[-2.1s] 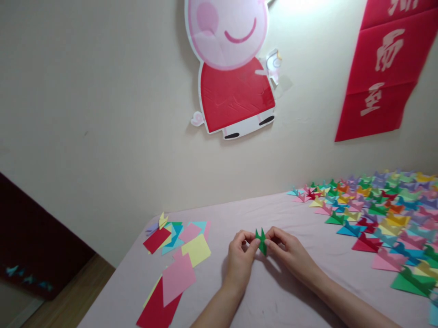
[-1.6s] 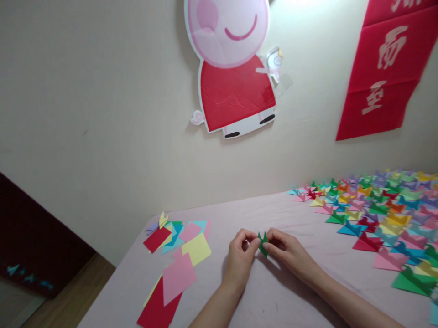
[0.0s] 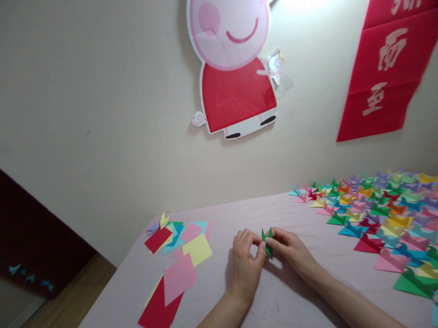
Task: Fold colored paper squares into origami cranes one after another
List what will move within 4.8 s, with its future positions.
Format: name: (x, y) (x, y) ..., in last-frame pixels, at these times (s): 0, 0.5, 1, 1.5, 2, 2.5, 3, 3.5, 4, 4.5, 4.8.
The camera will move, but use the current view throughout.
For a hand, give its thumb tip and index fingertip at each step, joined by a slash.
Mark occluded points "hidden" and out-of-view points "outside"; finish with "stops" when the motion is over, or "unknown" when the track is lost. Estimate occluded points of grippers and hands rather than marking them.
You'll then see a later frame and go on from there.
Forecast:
left hand: (262, 242)/(262, 251) (262, 242)/(262, 252) (262, 240)/(264, 248) (270, 250)/(269, 261) (271, 251)/(270, 262) (272, 252)/(272, 261) (266, 247)/(263, 235) (264, 242)/(266, 239) (265, 241)/(263, 243) (266, 240)/(263, 243) (263, 241)/(262, 248)
right hand: (264, 239)/(271, 248) (264, 239)/(273, 247) (266, 237)/(268, 244) (271, 240)/(274, 246) (271, 233)/(274, 237) (273, 232)/(275, 235) (269, 235)/(272, 237) (268, 239)/(269, 239) (266, 242)/(268, 245) (267, 241)/(269, 244) (269, 243)/(268, 249)

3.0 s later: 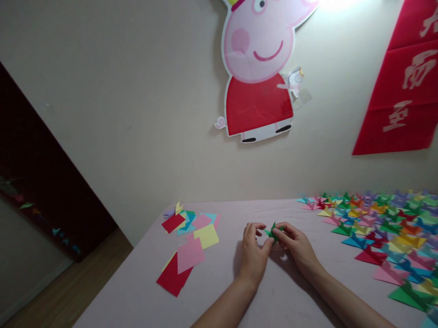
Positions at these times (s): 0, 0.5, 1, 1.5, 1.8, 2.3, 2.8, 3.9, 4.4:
left hand: (268, 240)/(267, 229) (267, 235)/(269, 232) (268, 234)/(266, 236) (269, 233)/(266, 235) (266, 234)/(265, 240) (265, 234)/(264, 238) (264, 235)/(264, 240) (269, 231)/(268, 239) (265, 236)/(266, 239)
right hand: (272, 229)/(274, 233) (271, 232)/(272, 233) (269, 234)/(270, 238) (270, 234)/(271, 237) (271, 236)/(270, 242) (271, 236)/(269, 240) (272, 236)/(267, 238) (272, 233)/(269, 237) (270, 234)/(271, 238)

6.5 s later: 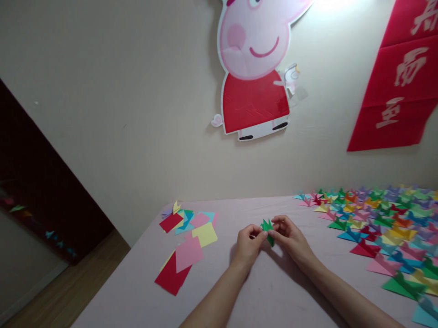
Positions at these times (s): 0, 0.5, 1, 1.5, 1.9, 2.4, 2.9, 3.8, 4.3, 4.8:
green origami crane: (268, 230) (266, 227) (266, 227) (269, 229) (268, 233) (269, 235) (270, 233) (263, 228) (259, 232) (267, 237)
left hand: (267, 233)/(264, 237) (266, 231)/(263, 234) (267, 231)/(260, 233) (267, 236)/(255, 229) (272, 240)/(270, 244) (273, 241)/(270, 248) (273, 240)/(270, 247) (260, 232)/(267, 234) (266, 238)/(258, 219) unknown
right hand: (267, 230)/(273, 223) (267, 229)/(271, 233) (267, 230)/(274, 230) (265, 232)/(268, 234) (268, 231)/(275, 240) (270, 226)/(274, 240) (271, 227)/(279, 239) (269, 233)/(263, 233) (269, 238)/(258, 234) (269, 238)/(265, 239)

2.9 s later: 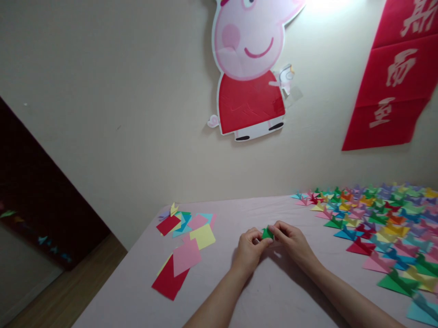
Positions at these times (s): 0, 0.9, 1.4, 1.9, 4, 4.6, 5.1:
green origami crane: (268, 234) (261, 229) (257, 233) (265, 238) (309, 208) stops
yellow paper square: (203, 236) (203, 236) (203, 236) (203, 236) (206, 236) (208, 239) (210, 242)
left hand: (271, 240)/(268, 248) (257, 233)/(265, 235) (264, 239)/(256, 220) unknown
right hand: (269, 227)/(277, 239) (266, 234)/(261, 234) (267, 239)/(256, 235) (267, 239)/(263, 240) (313, 305)/(304, 298) (315, 311)/(301, 303) unknown

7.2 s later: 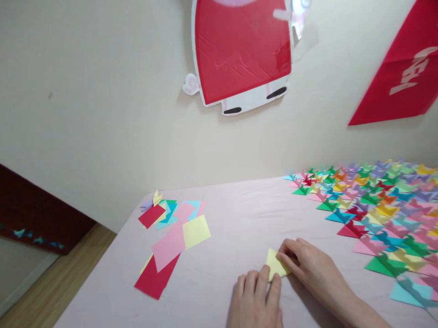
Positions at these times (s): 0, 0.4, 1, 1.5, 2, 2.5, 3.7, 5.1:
yellow paper square: (277, 264) (276, 263) (280, 263) (278, 266) (279, 266) (275, 276) (271, 260) (274, 258)
left hand: (277, 304)/(277, 275) (279, 303)/(280, 277) (283, 303)/(278, 275) (277, 310)/(265, 282) (274, 312)/(262, 284) (256, 310)/(255, 270) (268, 294)/(267, 261) (287, 307)/(273, 269)
right hand: (281, 252)/(283, 260) (281, 252)/(283, 259) (289, 270)/(280, 256) (300, 271)/(285, 254) (310, 268)/(289, 248) (292, 274)/(276, 265) (283, 256)/(287, 268) (280, 268)/(274, 257)

